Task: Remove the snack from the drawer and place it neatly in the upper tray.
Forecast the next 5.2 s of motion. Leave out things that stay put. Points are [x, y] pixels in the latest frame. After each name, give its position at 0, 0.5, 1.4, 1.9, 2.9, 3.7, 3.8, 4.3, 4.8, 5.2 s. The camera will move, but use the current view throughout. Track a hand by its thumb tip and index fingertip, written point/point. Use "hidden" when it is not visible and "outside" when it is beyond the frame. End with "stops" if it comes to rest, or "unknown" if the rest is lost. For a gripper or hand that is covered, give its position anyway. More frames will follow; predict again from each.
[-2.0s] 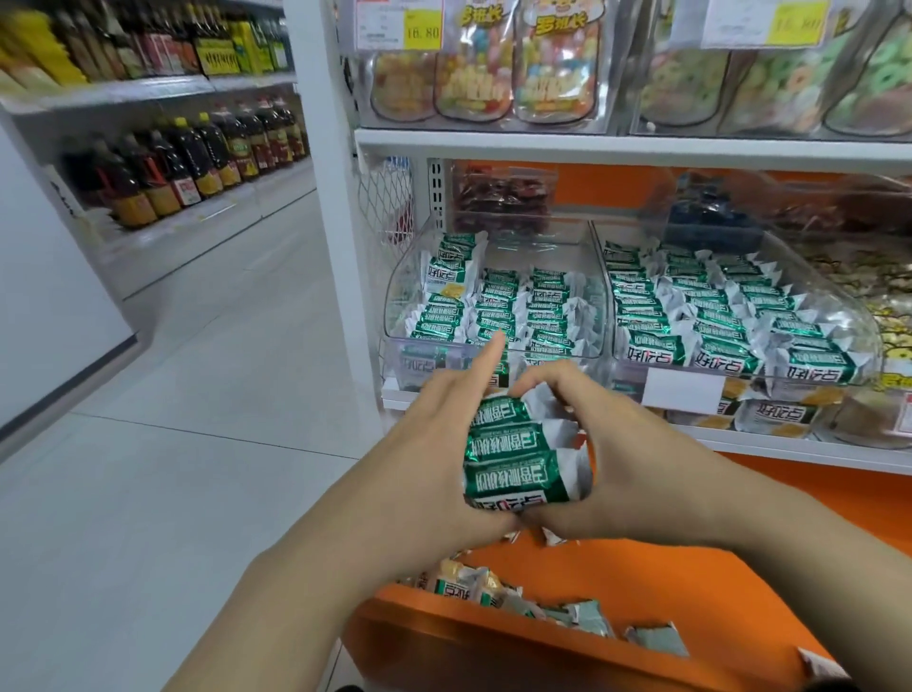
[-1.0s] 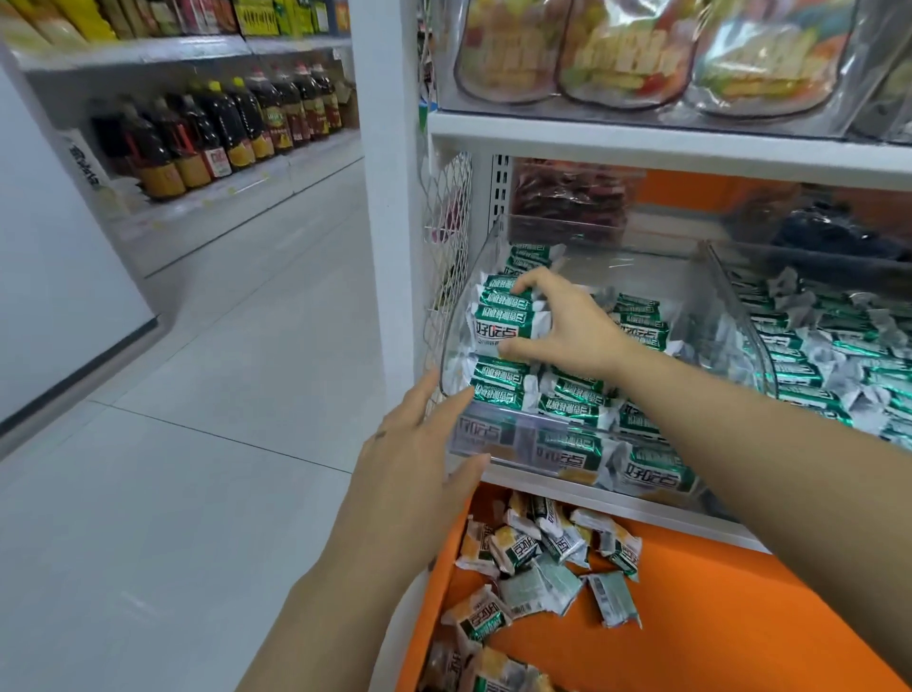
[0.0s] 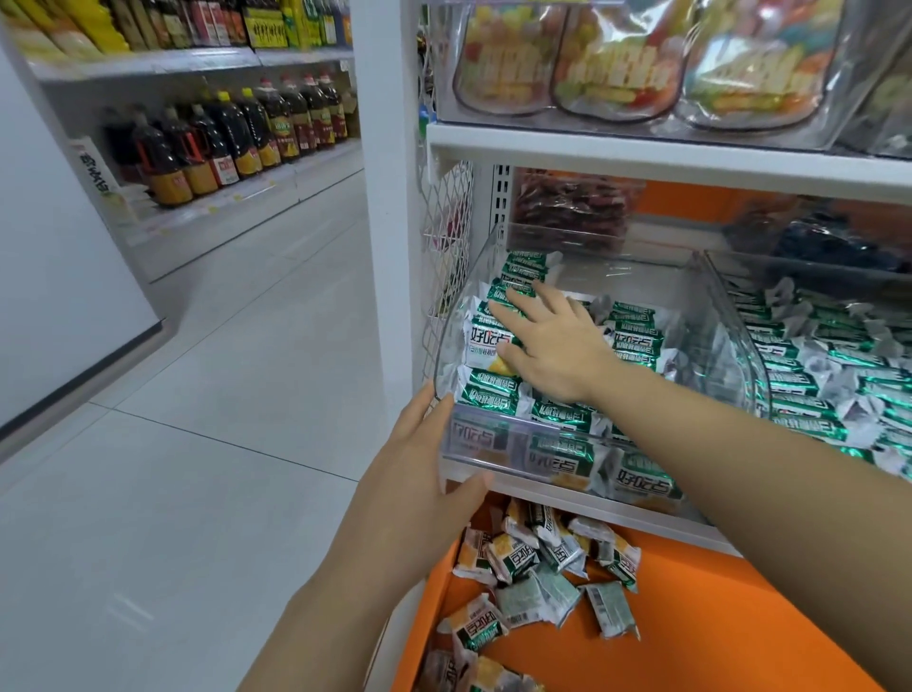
bunch of green-and-white biscuit packets: hidden hidden hidden [529, 565] [522, 583] [612, 652] [631, 670] outside [712, 681] [663, 663]
left hand: [492, 462]/[455, 369] [484, 464]/[451, 377] [447, 583]/[480, 562] [447, 579]/[471, 553] [450, 576]/[469, 548] [610, 612]/[615, 621] [633, 646]/[672, 673] outside outside/[668, 616] [576, 626]/[636, 564]
right hand: [497, 338]/[491, 294] [494, 351]/[503, 268] [533, 590]/[514, 525] [521, 609]/[501, 566] [523, 629]/[509, 584] outside/[611, 681] outside outside outside/[843, 655] outside/[748, 689]

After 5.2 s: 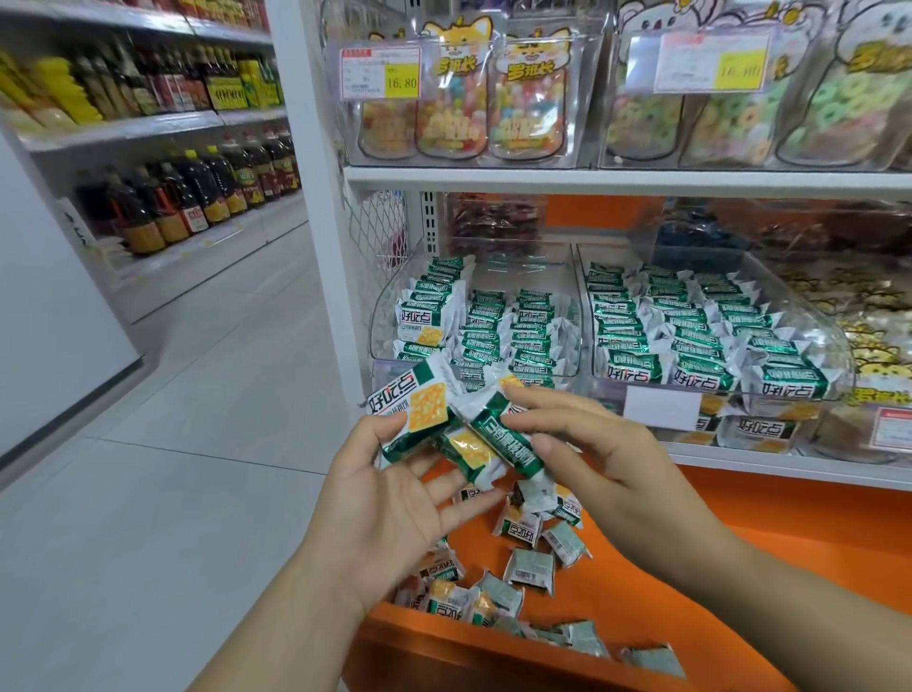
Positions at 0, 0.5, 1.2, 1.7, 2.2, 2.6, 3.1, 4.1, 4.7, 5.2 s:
bunch of green-and-white biscuit packets: [463, 425] [479, 408] [472, 417] [498, 415] [519, 438] [521, 431] [502, 407] [410, 338] [406, 334] [404, 332]
left hand: [420, 415]/[468, 401] [411, 407]/[457, 388] [434, 417]/[463, 392] [485, 442]/[477, 414] [502, 483]/[498, 434] [510, 485]/[502, 429] [508, 465]/[486, 420] [383, 379]/[378, 333] [395, 386]/[383, 331] [394, 386]/[383, 334]
right hand: [522, 438]/[488, 414] [544, 417]/[542, 378] [507, 375]/[501, 354] [527, 419]/[528, 359] [534, 431]/[507, 374] [525, 424]/[503, 383] [495, 472]/[470, 369] [399, 355]/[397, 318] [401, 344]/[393, 312] [400, 353]/[393, 312]

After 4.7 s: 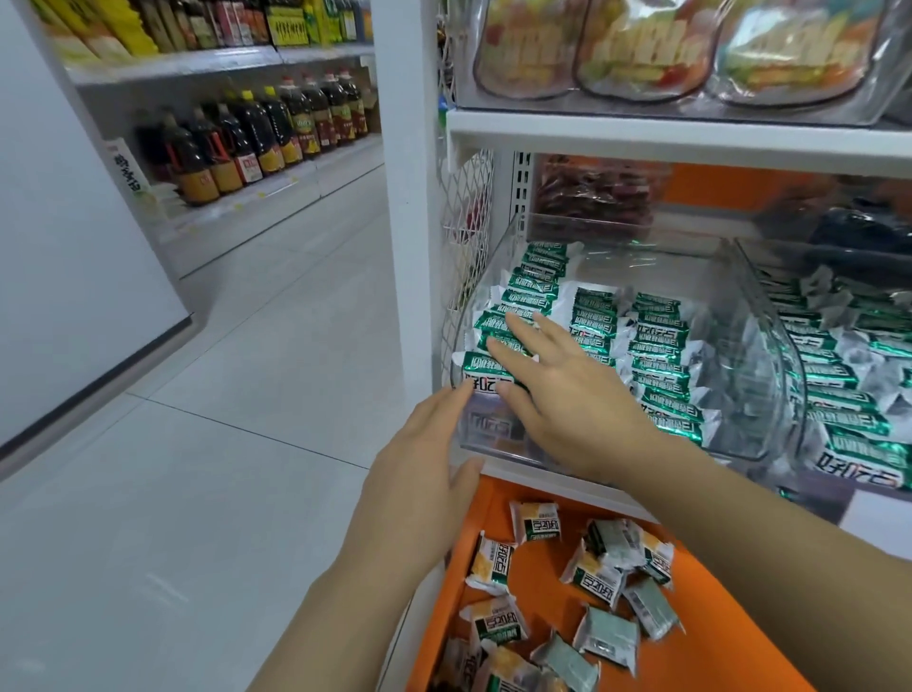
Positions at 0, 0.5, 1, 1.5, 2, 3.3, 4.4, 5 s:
pair of green-and-white biscuit packets: hidden hidden hidden hidden hidden [578, 654] [594, 631] [589, 619]
left hand: [486, 440]/[475, 359] [486, 442]/[475, 363] [483, 439]/[487, 372] [482, 437]/[478, 374] [479, 440]/[469, 364] [464, 588]/[483, 553] [464, 577]/[482, 550] [462, 579]/[482, 551]
right hand: [497, 377]/[485, 327] [495, 391]/[485, 327] [455, 426]/[476, 327] [452, 382]/[472, 315] [478, 368]/[480, 310] [610, 686]/[585, 617] [592, 634]/[577, 586] [592, 640]/[585, 588]

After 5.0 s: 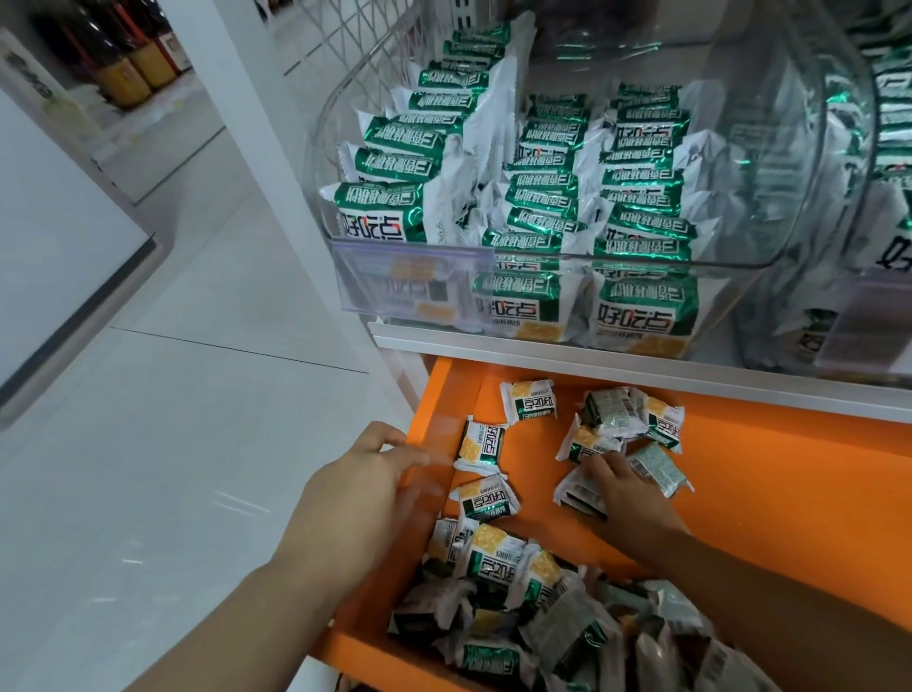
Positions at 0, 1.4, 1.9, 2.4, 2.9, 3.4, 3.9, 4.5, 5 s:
pair of green-and-white biscuit packets: [583, 492] [658, 537] [580, 390] [574, 42] [560, 61] [563, 59] [564, 58] [563, 67] [563, 67]
left hand: [413, 471]/[439, 439] [593, 669]/[606, 506] [649, 527]/[543, 271] [388, 195]/[379, 116] [409, 186]/[404, 137] [408, 182]/[404, 137] [411, 185]/[406, 142] [347, 319]/[371, 284] [421, 478]/[441, 447]
right hand: [586, 512]/[579, 462] [857, 448]/[714, 444] unknown

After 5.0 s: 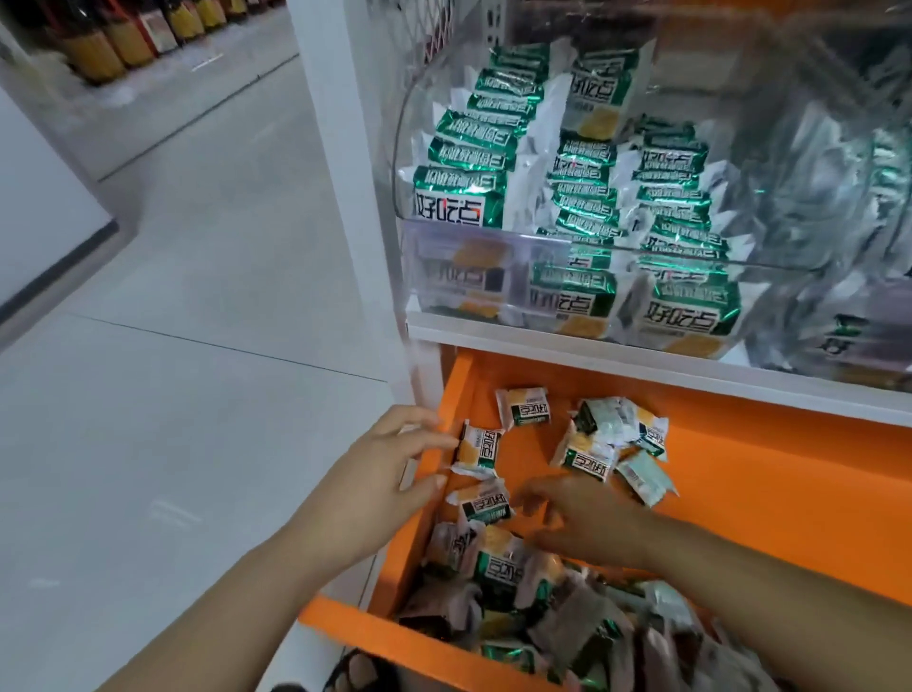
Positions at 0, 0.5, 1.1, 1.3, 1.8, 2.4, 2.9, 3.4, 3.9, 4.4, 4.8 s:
bunch of green-and-white biscuit packets: [510, 564] [504, 567] [535, 508] [565, 498] hidden outside outside hidden hidden outside outside
left hand: [450, 472]/[470, 442] [448, 475]/[472, 446] [460, 472]/[476, 432] [491, 458]/[504, 417] unknown
right hand: [515, 527]/[501, 490] [516, 587]/[490, 516] [537, 516]/[522, 467] [570, 514]/[549, 456] outside outside outside outside/[906, 359] outside [860, 344]/outside [880, 328]/outside

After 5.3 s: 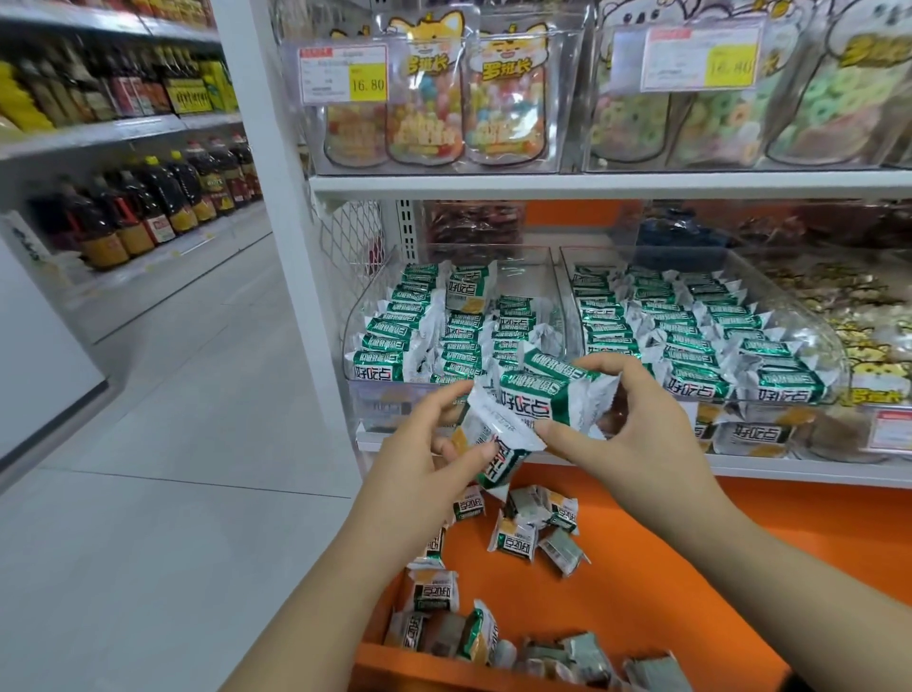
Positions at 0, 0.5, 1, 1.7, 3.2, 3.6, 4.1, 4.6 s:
bunch of green-and-white biscuit packets: [527, 411] [510, 407] [517, 400] [475, 342] [456, 309] stops
left hand: [497, 437]/[475, 365] [475, 432]/[472, 396] [485, 455]/[483, 410] [453, 391]/[432, 346] [396, 349]/[398, 333] [395, 348]/[398, 331] [385, 401]/[400, 396] [385, 541]/[396, 513]
right hand: [532, 416]/[569, 359] [531, 416]/[552, 366] [532, 400]/[533, 367] [465, 386]/[486, 319] [455, 320]/[461, 280] [472, 326]/[452, 286] [439, 417]/[433, 418] [486, 583]/[461, 559]

